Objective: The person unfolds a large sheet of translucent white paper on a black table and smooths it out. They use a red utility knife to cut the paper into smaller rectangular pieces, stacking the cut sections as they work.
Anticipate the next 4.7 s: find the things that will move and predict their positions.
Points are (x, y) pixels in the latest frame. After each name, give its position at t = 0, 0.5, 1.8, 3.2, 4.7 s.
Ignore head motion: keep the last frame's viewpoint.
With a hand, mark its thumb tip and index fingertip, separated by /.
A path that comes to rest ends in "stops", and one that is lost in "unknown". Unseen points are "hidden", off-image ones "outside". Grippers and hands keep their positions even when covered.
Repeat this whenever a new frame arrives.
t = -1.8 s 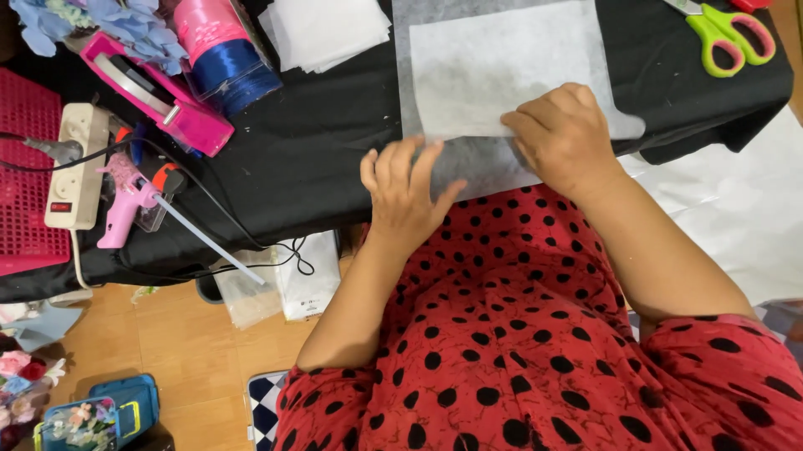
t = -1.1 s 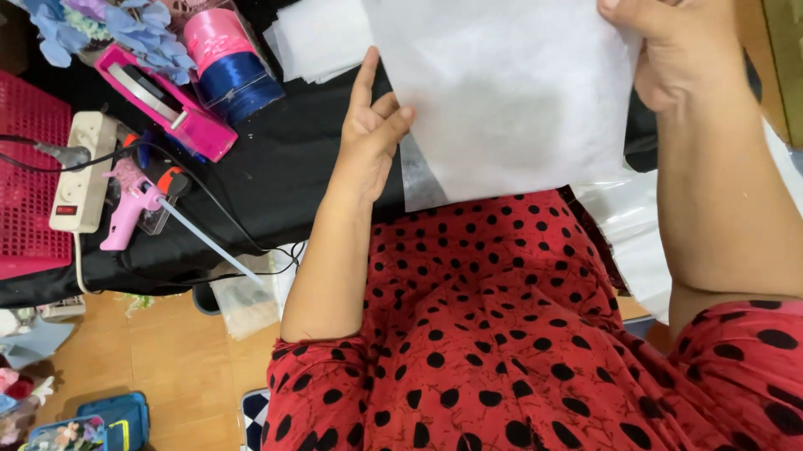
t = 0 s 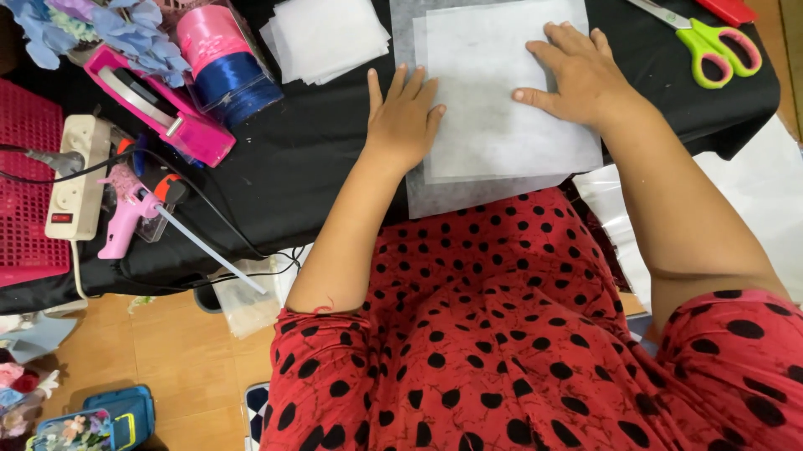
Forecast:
folded translucent white paper sheet: (508, 90) (509, 61) (504, 68) (503, 75) (497, 80)
red utility knife: (728, 10) (728, 10) (728, 10) hidden (606, 186)
left hand: (440, 106)/(435, 83) (437, 107)/(431, 82) (482, 71)/(468, 32) stops
right hand: (515, 96)/(530, 46) (505, 91)/(514, 40) (493, 129)/(489, 77) (726, 52)/(743, 76) (584, 189)/(586, 186)

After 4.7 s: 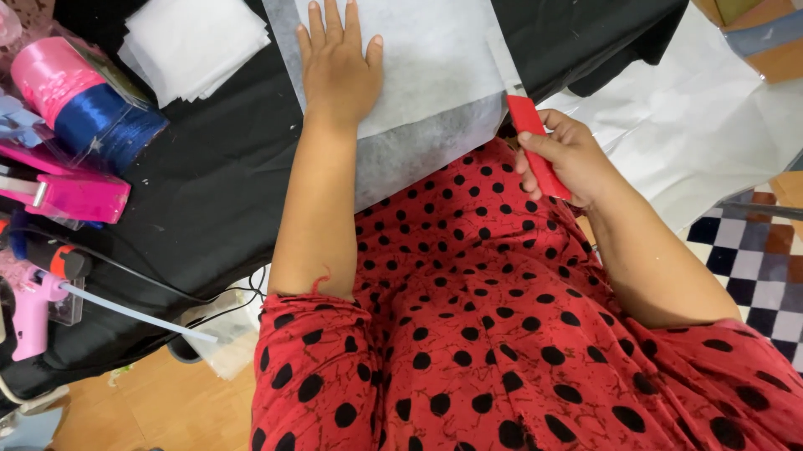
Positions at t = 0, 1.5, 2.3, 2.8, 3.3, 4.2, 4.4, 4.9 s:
red utility knife: (532, 133) (556, 113) (541, 91) (562, 86) (535, 60) (526, 27) (550, 23) (517, 1)
right hand: (519, 137)/(522, 133) (547, 144)/(540, 117) (542, 111)/(553, 77) (564, 103)/(572, 85) (531, 75)/(537, 57) (528, 44)/(535, 25) (551, 44)/(560, 23) (517, 21)/outside

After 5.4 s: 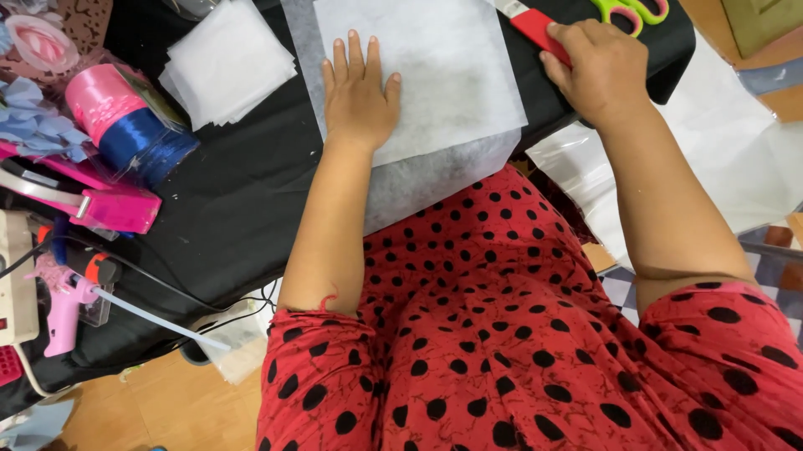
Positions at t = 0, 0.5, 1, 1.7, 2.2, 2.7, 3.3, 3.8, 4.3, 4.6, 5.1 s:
folded translucent white paper sheet: (422, 69) (421, 71) (421, 68) (422, 65) (423, 71) (417, 71) (441, 96) (471, 99) (439, 113) (435, 126) (426, 123)
red utility knife: (542, 33) (529, 6) outside outside (558, 29) stops
left hand: (394, 75)/(372, 39) (394, 75)/(372, 39) (394, 75)/(372, 40) (394, 75)/(371, 40) (392, 74)/(373, 37) (365, 57)/(363, 30) (365, 163)/(348, 95) (380, 132)/(393, 118) (356, 154)/(343, 122) (362, 177)/(350, 149) (361, 174)/(363, 162)
right hand: (547, 50)/(555, 30) (537, 26)/(546, 2) (515, 17)/outside outside (510, 94)/(493, 72) (504, 102)/(492, 99) (530, 106)/(524, 111) (554, 79)/(545, 89) (521, 117)/(552, 63) (521, 105)/(543, 63) (506, 88)/(503, 85)

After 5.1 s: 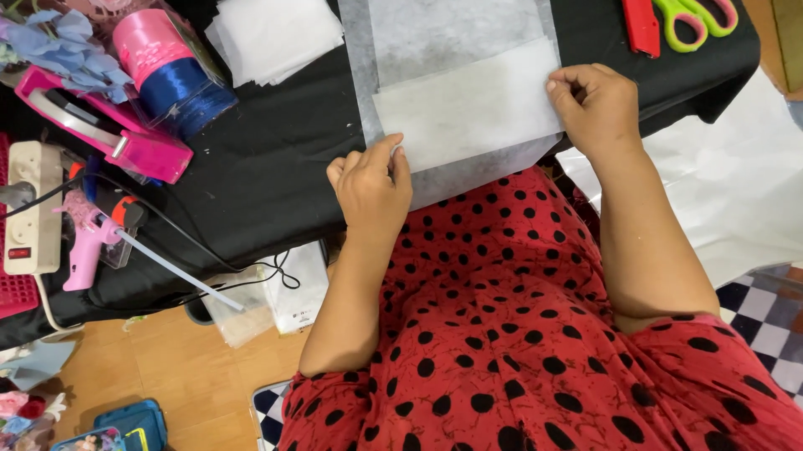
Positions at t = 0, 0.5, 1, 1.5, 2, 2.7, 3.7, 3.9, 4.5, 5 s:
folded translucent white paper sheet: (468, 109) (469, 108) (470, 108) (469, 106) (468, 99) (469, 73) (473, 76) stops
left hand: (395, 152)/(399, 140) (395, 142)/(400, 137) (401, 144)/(400, 144) (422, 161)/(413, 159) (387, 144)/(409, 164) (393, 114)/(386, 93) (447, 149)/(442, 133) (450, 150)/(445, 131) (455, 153)/(452, 118) (456, 156)/(453, 121)
right hand: (554, 84)/(551, 80) (554, 83)/(551, 86) (556, 86)/(552, 88) (558, 87)/(554, 90) (522, 97)/(560, 53) (488, 35)/(490, 33) (488, 107)/(485, 74) (489, 108)/(487, 74) (487, 115)/(483, 72) (482, 110)/(495, 48)

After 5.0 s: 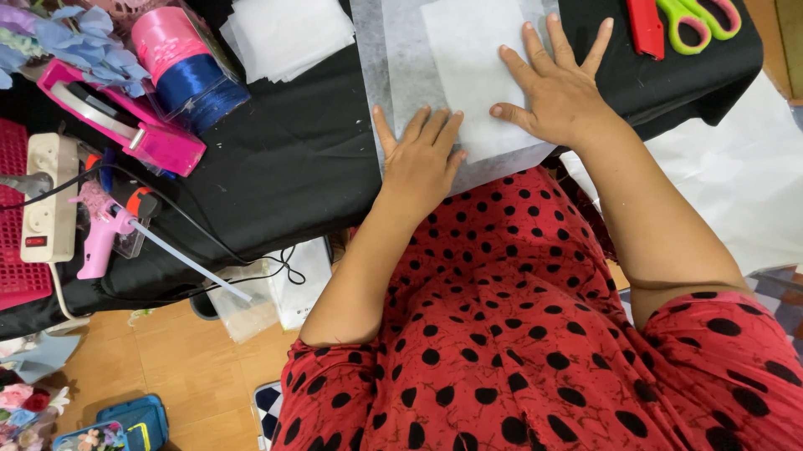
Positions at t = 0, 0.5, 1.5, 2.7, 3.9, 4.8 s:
red utility knife: (645, 23) (645, 23) (645, 23) hidden (597, 232) (572, 181)
left hand: (462, 151)/(460, 116) (460, 151)/(457, 125) (500, 53)/(473, 19) (495, 57)/(471, 22) stops

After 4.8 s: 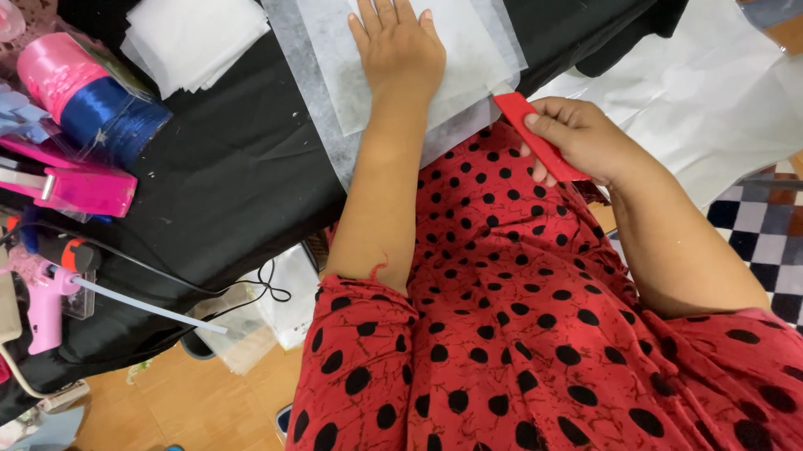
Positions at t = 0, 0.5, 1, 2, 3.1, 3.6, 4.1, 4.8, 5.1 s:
red utility knife: (532, 129) (532, 120) (537, 116) (549, 104) (529, 71) (522, 67) (527, 51) (522, 25) (504, 13)
right hand: (526, 120)/(522, 137) (533, 144)/(534, 94) (537, 138)/(539, 94) (551, 124)/(544, 77) (526, 93)/(519, 44) (519, 87)/(508, 42) (532, 76)/(520, 28) (530, 50)/(513, 4) (508, 36)/outside

